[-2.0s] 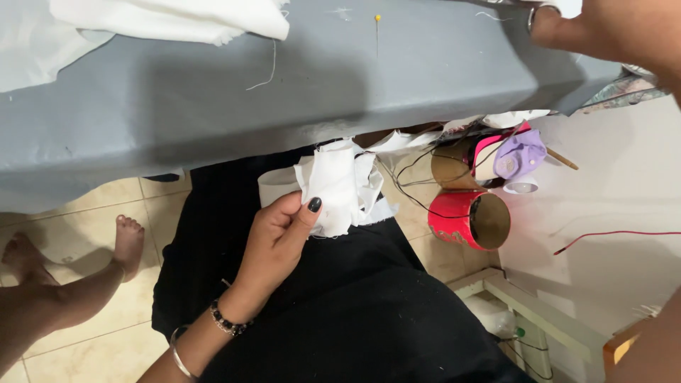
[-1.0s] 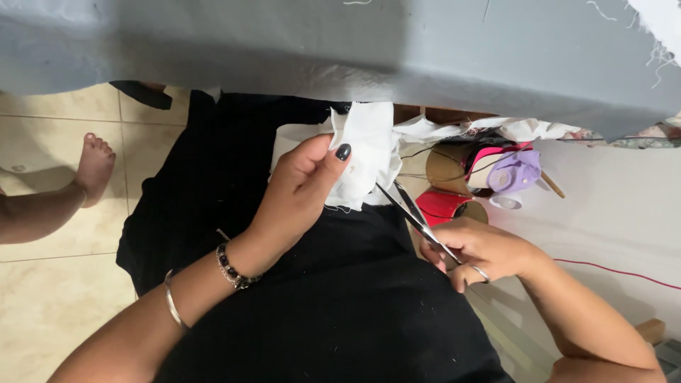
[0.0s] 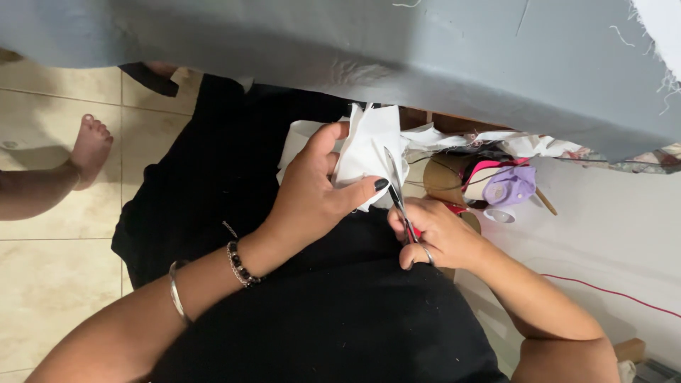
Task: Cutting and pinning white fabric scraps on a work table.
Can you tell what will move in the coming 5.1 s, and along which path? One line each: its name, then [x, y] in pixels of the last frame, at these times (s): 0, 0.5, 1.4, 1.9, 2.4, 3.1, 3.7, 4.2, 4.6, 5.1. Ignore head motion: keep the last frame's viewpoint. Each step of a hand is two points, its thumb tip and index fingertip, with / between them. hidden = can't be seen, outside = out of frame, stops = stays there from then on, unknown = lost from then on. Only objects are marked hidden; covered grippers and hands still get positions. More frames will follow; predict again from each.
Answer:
metal scissors: [400, 202] [401, 201] [406, 207] [401, 198] [403, 203] [413, 212] [406, 205] [397, 201] [391, 201] [387, 199]
folded white fabric piece: [369, 151] [367, 153] [357, 157] [354, 156] [355, 160] [353, 168] [360, 176] [354, 169] [353, 169] [348, 164]
left hand: [378, 183]/[353, 130] [378, 183]/[365, 134] [352, 175]/[353, 144] [349, 173]/[344, 144] [347, 175]/[342, 155] [349, 182]/[342, 163] [345, 195]/[358, 172] [350, 203]/[350, 160] [343, 190]/[342, 125] [338, 185]/[333, 120]
right hand: [402, 271]/[397, 234] [410, 265]/[405, 234] [417, 260]/[429, 232] [415, 258]/[422, 225] [413, 260]/[426, 230] [421, 260]/[439, 228] [407, 237]/[440, 206] [411, 245]/[441, 214] [414, 251]/[417, 218] [407, 249]/[413, 213]

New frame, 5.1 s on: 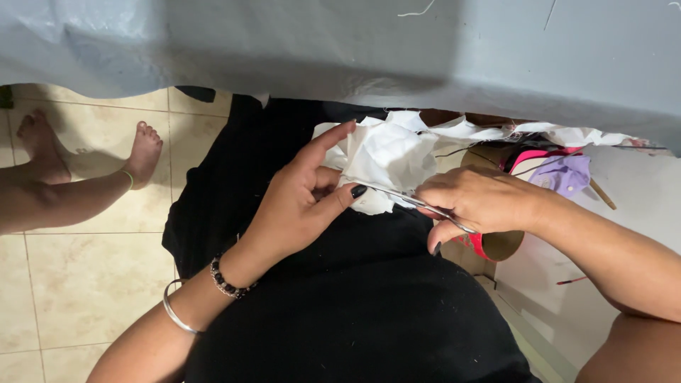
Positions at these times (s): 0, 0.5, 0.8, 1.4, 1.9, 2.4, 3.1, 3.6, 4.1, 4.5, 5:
metal scissors: [411, 200] [411, 203] [410, 203] [411, 205] [418, 206] [414, 201] [459, 226] [435, 213] [434, 209] [430, 206] [428, 204]
folded white fabric piece: [366, 168] [367, 171] [366, 173] [368, 182] [364, 159] [370, 151] [438, 160] [438, 161] [439, 158] [435, 155] [433, 156]
left hand: [356, 190]/[350, 124] [356, 194]/[356, 134] [358, 193]/[357, 135] [358, 187]/[351, 128] [345, 161]/[333, 153] [364, 171]/[363, 137] [439, 187]/[435, 147] [436, 198]/[428, 156] [435, 197]/[430, 157] [433, 193]/[426, 153] [431, 194]/[424, 154]
right hand: [432, 251]/[438, 213] [431, 254]/[442, 218] [430, 253]/[443, 218] [425, 237]/[456, 199] [431, 263]/[444, 231] [413, 255]/[420, 234] [455, 296]/[454, 265] [415, 274]/[422, 235] [421, 282]/[412, 236] [414, 276]/[409, 238] [411, 270]/[405, 242]

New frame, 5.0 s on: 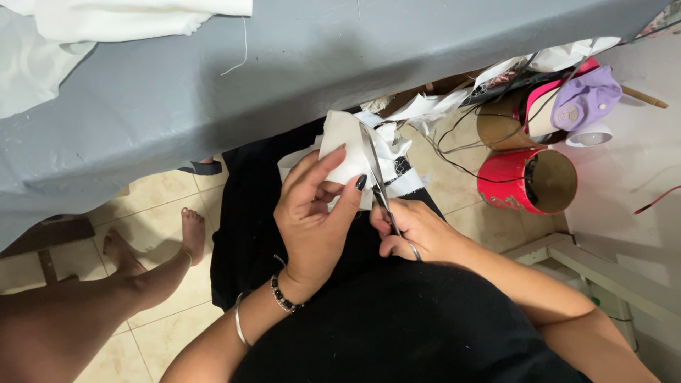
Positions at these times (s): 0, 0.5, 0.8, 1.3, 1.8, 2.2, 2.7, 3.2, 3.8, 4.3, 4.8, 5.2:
metal scissors: [381, 189] [384, 190] [384, 189] [384, 197] [382, 187] [381, 186] [382, 192] [383, 192] [383, 188] [364, 182] stops
folded white fabric piece: [345, 149] [345, 150] [343, 149] [350, 151] [351, 152] [348, 153] [336, 175] [319, 193] [295, 190] [277, 194] [273, 199] [280, 202]
left hand: [360, 181]/[335, 151] [359, 185]/[336, 153] [356, 187]/[333, 155] [361, 190]/[341, 156] [359, 192]/[337, 158] [357, 192]/[335, 156] [348, 201]/[327, 167] [327, 212]/[306, 174] [294, 180]/[302, 172] [281, 181]/[292, 178] [271, 185]/[283, 189] [272, 188]/[285, 190]
right hand: [381, 254]/[379, 230] [381, 254]/[388, 230] [389, 258]/[390, 227] [398, 269]/[382, 224] [391, 257]/[383, 226] [386, 254]/[389, 225] [392, 256]/[401, 223] [400, 256]/[407, 223] [404, 253]/[395, 216] [382, 249]/[375, 211] [386, 250]/[383, 213] [392, 247]/[389, 212]

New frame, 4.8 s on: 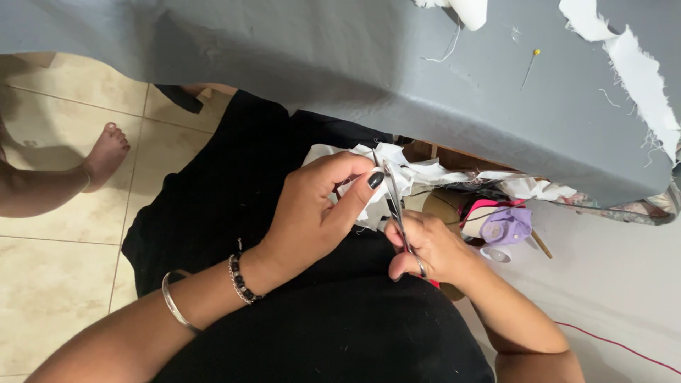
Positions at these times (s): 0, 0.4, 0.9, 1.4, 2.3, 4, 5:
metal scissors: [395, 207] [397, 209] [390, 193] [389, 198] [411, 219] hidden hidden
folded white fabric piece: [364, 186] [367, 192] [365, 192] [361, 193] [339, 194] [334, 183] [340, 182]
left hand: [375, 173]/[378, 182] [371, 176]/[377, 183] [372, 179]/[379, 186] [363, 181]/[372, 184] [340, 187]/[343, 182] [341, 179]/[325, 152] [347, 187]/[331, 151]
right hand: [397, 279]/[397, 244] [400, 279]/[402, 245] [403, 277]/[398, 231] [402, 270]/[406, 233] [398, 265]/[397, 221] unknown

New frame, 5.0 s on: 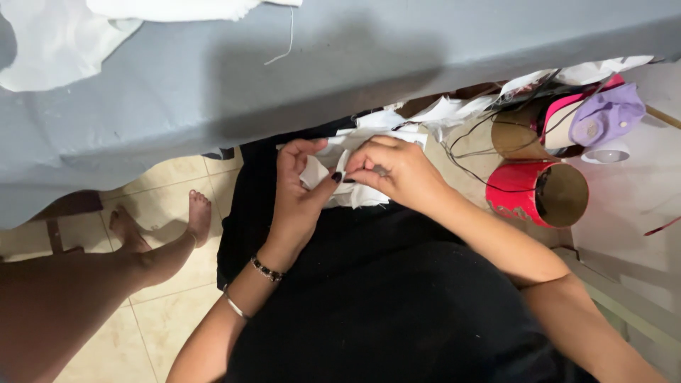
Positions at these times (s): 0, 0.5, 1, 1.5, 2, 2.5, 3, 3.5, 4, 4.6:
folded white fabric piece: [323, 172] [326, 172] [312, 181] [288, 204] [292, 187] [334, 170] [300, 186] [308, 170] [319, 184] [314, 168]
small round white cutout: hidden hidden [337, 178] [346, 189] [355, 202] [364, 215] hidden hidden hidden [353, 214]
left hand: [336, 173]/[308, 147] [346, 180]/[316, 147] [316, 183]/[289, 158] [279, 205]/[209, 174] [337, 228]/[307, 253] [344, 242]/[351, 242] [280, 205]/[274, 161] [343, 211]/[320, 174] [313, 190]/[326, 178] [344, 217]/[329, 165]
right hand: [349, 178]/[350, 170] [349, 197]/[349, 194] outside [332, 227]/[332, 209] [300, 233]/[298, 215] [319, 149]/[316, 142] [350, 211]/[344, 200] [323, 188]/[321, 185] [368, 172]/[339, 182] [349, 178]/[345, 194]

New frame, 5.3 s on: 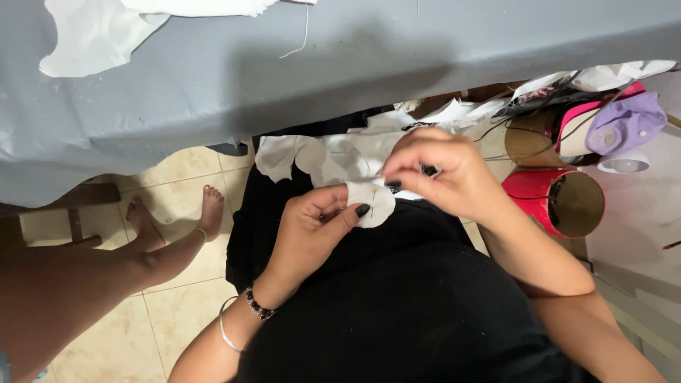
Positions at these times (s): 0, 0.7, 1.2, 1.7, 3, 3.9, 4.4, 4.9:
small round white cutout: [371, 203] [385, 216] [376, 211] [382, 205] hidden hidden hidden hidden
yellow-headed pin: [375, 196] [395, 95] outside stops
long white fabric strip: hidden hidden hidden hidden [408, 140] [434, 158] [447, 57] hidden
left hand: [364, 207]/[366, 196] [376, 218]/[384, 192] [366, 215]/[374, 192] [374, 208]/[383, 187] [409, 171]/[410, 131] [421, 202]/[422, 180] [429, 200]/[444, 197] [369, 135]/[355, 122]
right hand: [385, 176]/[381, 171] [470, 67]/[468, 86] outside outside [418, 170]/[417, 166] [474, 141]/[466, 135] outside unknown

